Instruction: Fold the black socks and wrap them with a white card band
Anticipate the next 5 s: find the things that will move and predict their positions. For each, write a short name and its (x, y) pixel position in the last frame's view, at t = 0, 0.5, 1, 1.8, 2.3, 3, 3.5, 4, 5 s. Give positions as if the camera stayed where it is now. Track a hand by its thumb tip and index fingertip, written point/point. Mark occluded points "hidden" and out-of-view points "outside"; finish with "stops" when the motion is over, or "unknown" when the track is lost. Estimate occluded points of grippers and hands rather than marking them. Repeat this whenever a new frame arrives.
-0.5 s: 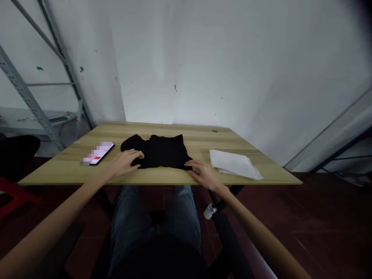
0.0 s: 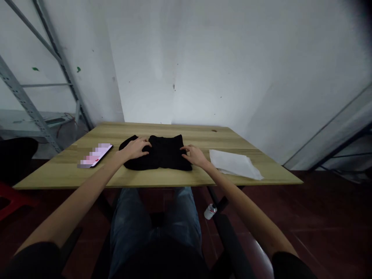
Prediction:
left hand: (148, 152)/(151, 149) (152, 130)/(153, 131) (155, 132)/(156, 131) (152, 129)/(153, 130) (151, 134)/(153, 136) (161, 141)/(162, 138) (157, 140)/(154, 133) (156, 144)/(154, 137) (164, 142)/(163, 137)
right hand: (184, 154)/(180, 150) (189, 131)/(186, 131) (172, 136)/(171, 132) (173, 137)/(175, 131) (169, 140)/(171, 136) (172, 139)/(171, 134) (168, 142)/(172, 137) (167, 146)/(171, 140) (171, 143)/(176, 137)

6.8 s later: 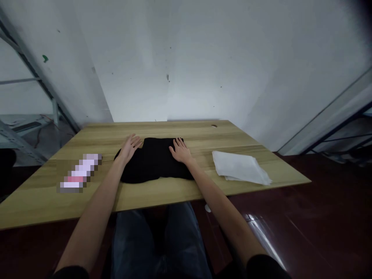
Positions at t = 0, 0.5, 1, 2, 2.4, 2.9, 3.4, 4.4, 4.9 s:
left hand: (132, 135)/(136, 135) (149, 144)/(149, 140) (158, 149)/(159, 145) (158, 156)/(157, 148) (157, 156)/(157, 149) (157, 157)/(156, 150) (152, 154)/(152, 153) (148, 138)/(148, 135) (138, 150)/(141, 149)
right hand: (170, 147)/(174, 140) (170, 147)/(174, 140) (168, 148)/(170, 139) (161, 158)/(168, 146) (161, 159)/(168, 147) unknown

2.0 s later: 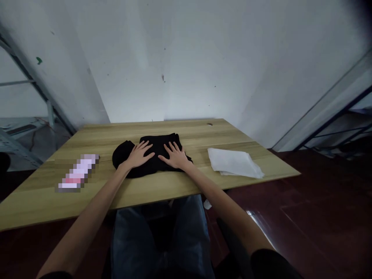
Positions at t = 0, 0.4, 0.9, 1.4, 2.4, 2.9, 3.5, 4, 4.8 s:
left hand: (155, 155)/(154, 147) (155, 155)/(154, 148) (154, 156)/(153, 149) (149, 153)/(149, 152) (146, 137)/(145, 135) (136, 149)/(138, 148) (120, 146)/(124, 142) (113, 172)/(124, 162) (117, 153)/(120, 154)

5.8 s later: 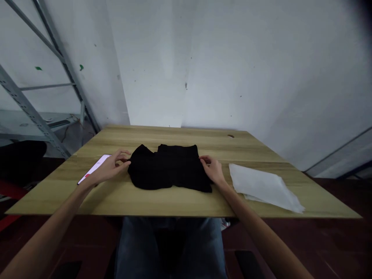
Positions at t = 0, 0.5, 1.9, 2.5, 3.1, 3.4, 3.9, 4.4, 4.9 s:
black socks: (169, 167) (169, 167) (168, 166) (168, 166) (170, 163) (178, 166) stops
left hand: (132, 163)/(131, 156) (127, 153)/(127, 150) (133, 163)/(130, 157) (134, 156)/(135, 153) (159, 140)/(162, 137) (184, 158)/(186, 155) (164, 151)/(157, 156) (163, 155)/(158, 159) (169, 149)/(163, 149)
right hand: (202, 159)/(200, 159) (203, 159)/(200, 158) (158, 157)/(157, 156) (148, 165)/(155, 152) (167, 165)/(178, 148) (196, 156)/(200, 147) (189, 160)/(190, 150) (176, 166)/(178, 156) (173, 167)/(174, 157)

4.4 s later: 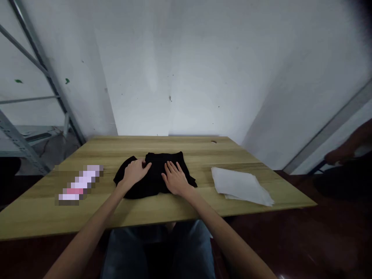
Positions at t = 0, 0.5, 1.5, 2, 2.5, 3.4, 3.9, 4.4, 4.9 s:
left hand: (150, 163)/(146, 167) (156, 157)/(150, 157) (157, 163)/(156, 165) (156, 172)/(156, 171) (161, 177)/(161, 174) (161, 177)/(162, 174) (161, 177)/(162, 174) (163, 176)/(161, 174) (162, 176)/(162, 178)
right hand: (163, 173)/(165, 163) (159, 174)/(162, 164) (184, 166)/(183, 168) (184, 170)/(183, 165) (183, 170)/(182, 165) (183, 170)/(182, 164) (179, 165)/(179, 166) (178, 162)/(179, 159) (177, 168)/(180, 163)

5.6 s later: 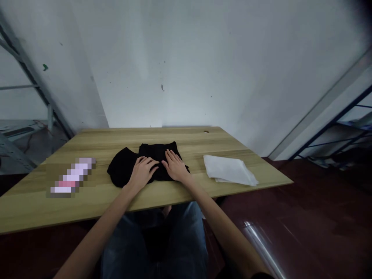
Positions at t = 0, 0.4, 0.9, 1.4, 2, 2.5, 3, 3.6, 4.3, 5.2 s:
white translucent printed wrapper: (228, 169) (228, 169) (228, 169) (227, 168) (178, 167) (165, 160) (165, 171) (150, 183) (148, 175) (156, 164)
left hand: (157, 166)/(160, 163) (156, 166)/(158, 163) (157, 166)/(159, 164) (156, 165)/(158, 164) (161, 172)/(165, 163) (145, 167)/(152, 160) (160, 181)/(157, 172) (169, 195)/(176, 187) (158, 184)/(164, 182) (138, 178)/(135, 172)
right hand: (162, 162)/(164, 152) (162, 162)/(164, 152) (166, 163)/(169, 150) (211, 178)/(208, 175) (164, 175)/(159, 171) (191, 170)/(186, 166) (191, 170)/(184, 164) (180, 182)/(172, 175) (177, 180)/(170, 177) (181, 164)/(177, 162)

